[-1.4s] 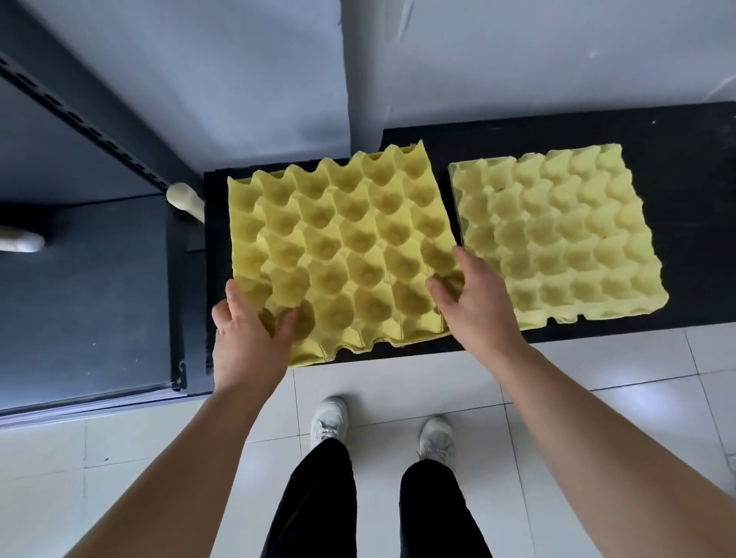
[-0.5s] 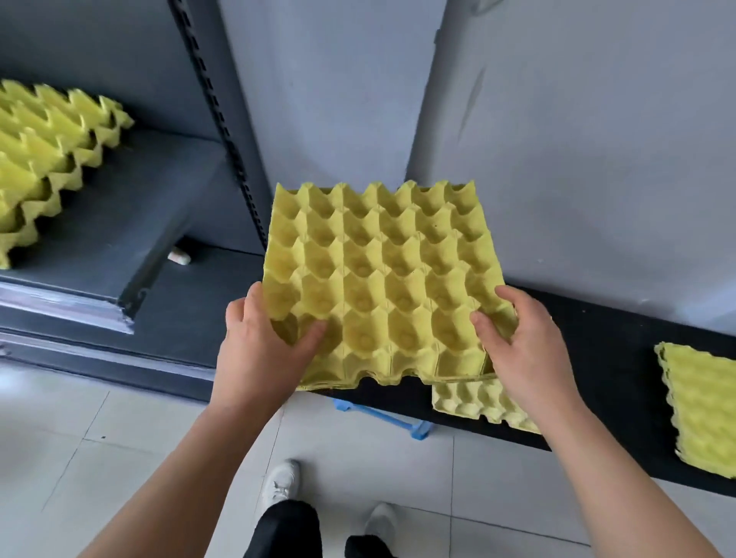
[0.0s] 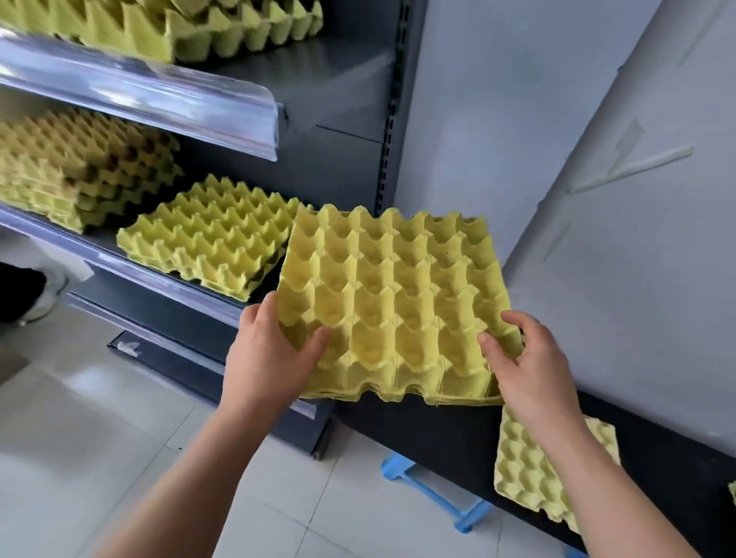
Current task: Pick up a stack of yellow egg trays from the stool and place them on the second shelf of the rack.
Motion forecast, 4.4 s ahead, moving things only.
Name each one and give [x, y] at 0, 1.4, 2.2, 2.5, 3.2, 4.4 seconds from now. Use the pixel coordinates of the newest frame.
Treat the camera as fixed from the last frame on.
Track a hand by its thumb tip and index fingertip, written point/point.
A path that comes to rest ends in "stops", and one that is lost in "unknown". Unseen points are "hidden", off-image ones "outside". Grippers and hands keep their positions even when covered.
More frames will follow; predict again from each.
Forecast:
stack of yellow egg trays: [393, 304] [247, 228] [249, 230] [246, 212] stops
left hand: [331, 323]/[282, 285] [148, 225]/[138, 202] [142, 210]/[145, 189] [170, 247]/[179, 239] [502, 505]/[501, 479] outside
right hand: [482, 331]/[500, 308] [242, 226]/[268, 222] [226, 228]/[250, 228] [233, 273]/[254, 266] outside outside

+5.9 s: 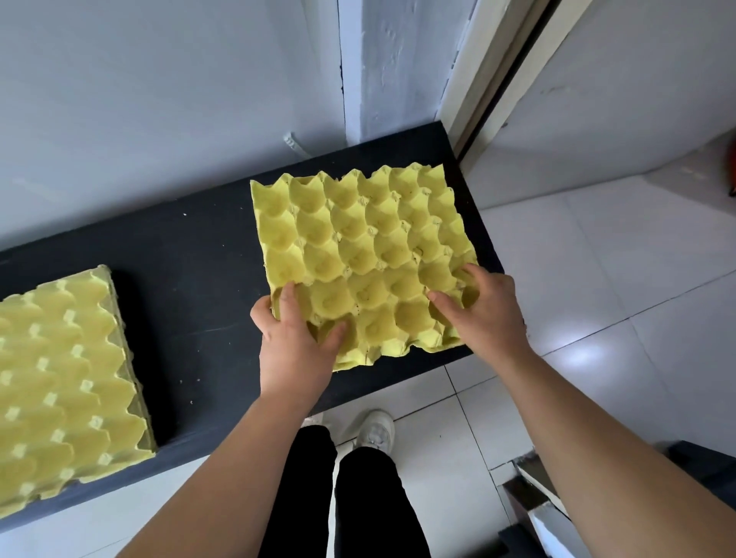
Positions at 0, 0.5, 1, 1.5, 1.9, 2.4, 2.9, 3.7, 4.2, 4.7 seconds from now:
stack of yellow egg trays: [366, 265] [113, 250] hidden hidden hidden hidden hidden hidden hidden hidden
left hand: [345, 320]/[290, 281] [40, 395]/outside unknown
right hand: [429, 292]/[461, 262] [232, 301]/[304, 205] unknown

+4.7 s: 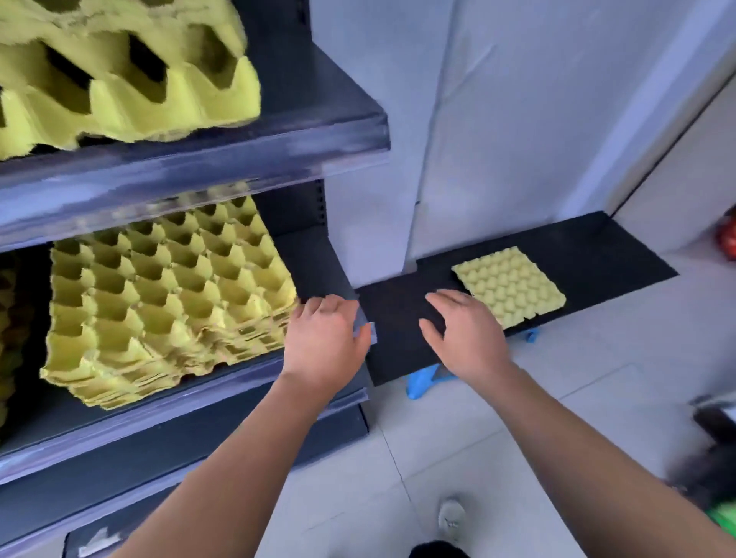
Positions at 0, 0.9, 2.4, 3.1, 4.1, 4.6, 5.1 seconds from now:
stack of pale yellow egg trays: [508, 286] [508, 286] [513, 248] [469, 234] [183, 293] [164, 288] [169, 290]
left hand: [360, 334]/[346, 326] [538, 277]/[524, 272] [520, 265]/[491, 256] [509, 269]/[467, 263] [161, 369]/[45, 370] [85, 348]/[1, 328] [81, 362]/[17, 338]
right hand: [426, 324]/[433, 308] [588, 277]/[587, 274] [551, 252]/[548, 236] [538, 221]/[523, 191] [267, 283]/[270, 239] [217, 287]/[228, 244] [226, 305]/[239, 266]

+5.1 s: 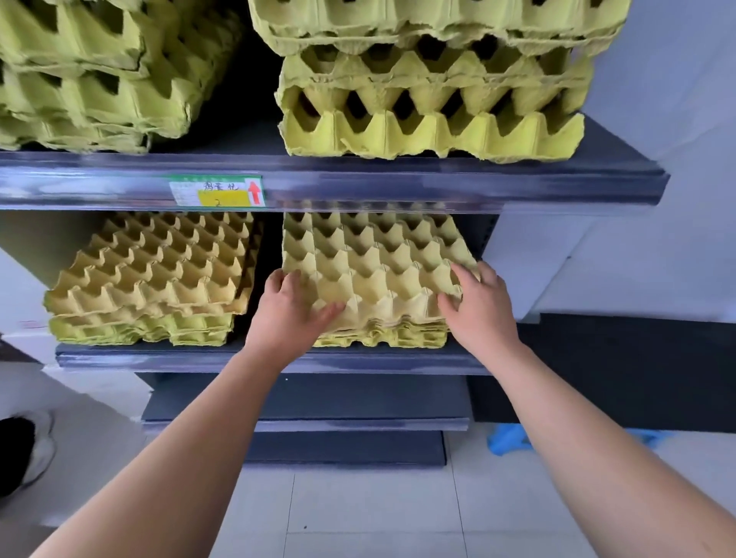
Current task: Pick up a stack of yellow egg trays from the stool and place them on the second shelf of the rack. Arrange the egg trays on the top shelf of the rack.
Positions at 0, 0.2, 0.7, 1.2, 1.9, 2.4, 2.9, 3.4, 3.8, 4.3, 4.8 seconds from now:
stack of pale yellow egg trays: [375, 269] [376, 268] [362, 285] stops
tall stack of yellow-green egg trays: [109, 69] [109, 69] [109, 69] [109, 69] outside [22, 24] [23, 29] [31, 28] [3, 10] [19, 32] [17, 26]
left hand: [342, 302]/[299, 271] [338, 303]/[305, 285] [333, 285]/[307, 248] [2, 100]/outside outside outside outside outside outside outside outside
right hand: [442, 295]/[454, 267] [443, 302]/[453, 281] [423, 276]/[419, 238] [100, 73]/[121, 7] outside outside outside outside outside [14, 6]/outside [40, 1]/outside

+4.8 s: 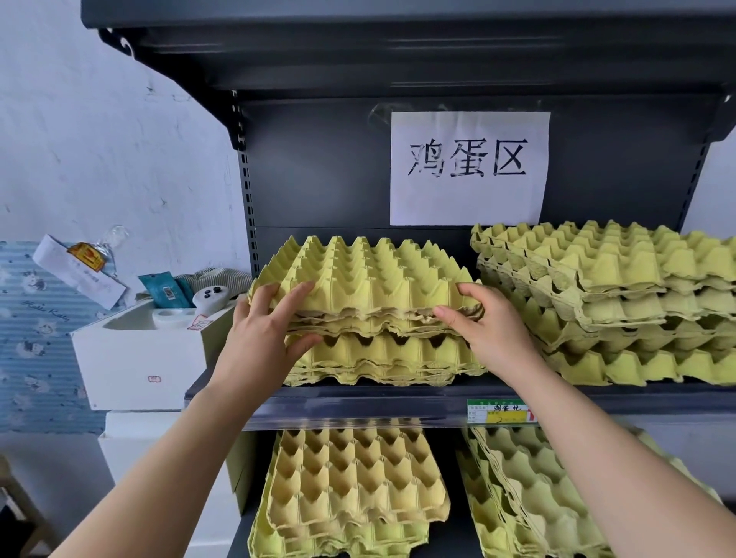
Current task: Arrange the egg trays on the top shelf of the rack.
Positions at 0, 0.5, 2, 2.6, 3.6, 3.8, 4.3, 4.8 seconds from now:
tall stack of yellow-green egg trays: [366, 303] [367, 303] [377, 300] [348, 309] [351, 314] [351, 313] [351, 314] [354, 319]
left hand: [319, 335]/[308, 285] [313, 333]/[309, 281] [318, 352]/[285, 274] [287, 364]/[252, 283] [284, 313]/[254, 292] [275, 307]/[257, 296] [286, 258]/[279, 261] [320, 270]/[307, 263]
right hand: [435, 305]/[453, 281] [433, 308]/[451, 282] [465, 297]/[460, 285] [434, 312]/[434, 300] [443, 289]/[448, 289] [441, 280]/[441, 280] [426, 264]/[432, 244] [391, 273]/[403, 262]

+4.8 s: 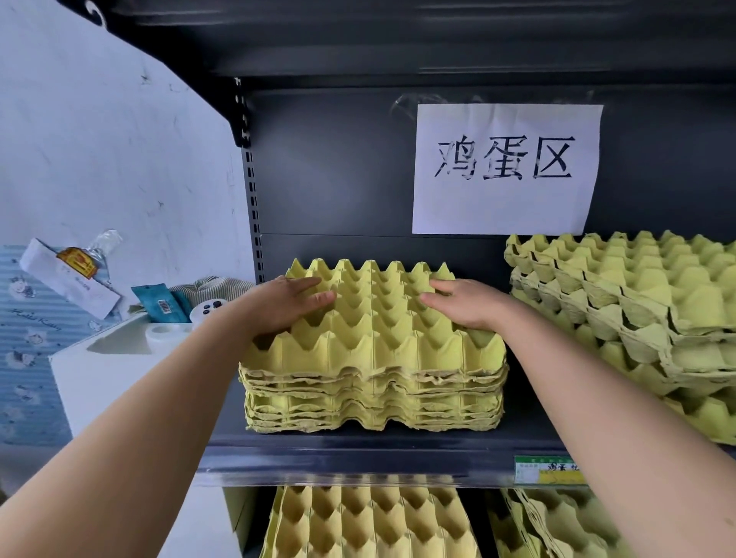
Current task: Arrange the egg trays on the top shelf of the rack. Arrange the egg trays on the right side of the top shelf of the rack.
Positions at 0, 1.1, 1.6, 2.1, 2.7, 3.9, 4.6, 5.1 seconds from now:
tall stack of yellow-green egg trays: [373, 343] [349, 339] stops
stack of yellow and pale green egg trays: [644, 301] [644, 301] [648, 289] [642, 293] [631, 294] [626, 290] [635, 276] [611, 277]
left hand: [337, 291]/[320, 278] [545, 368]/[513, 320] [708, 347]/[668, 286] outside/[679, 305] [725, 374]/[666, 306] [693, 360]/[644, 300] [723, 353]/[661, 285] outside/[656, 288]
right hand: [418, 293]/[429, 278] [659, 352]/[643, 312] outside outside outside outside outside outside

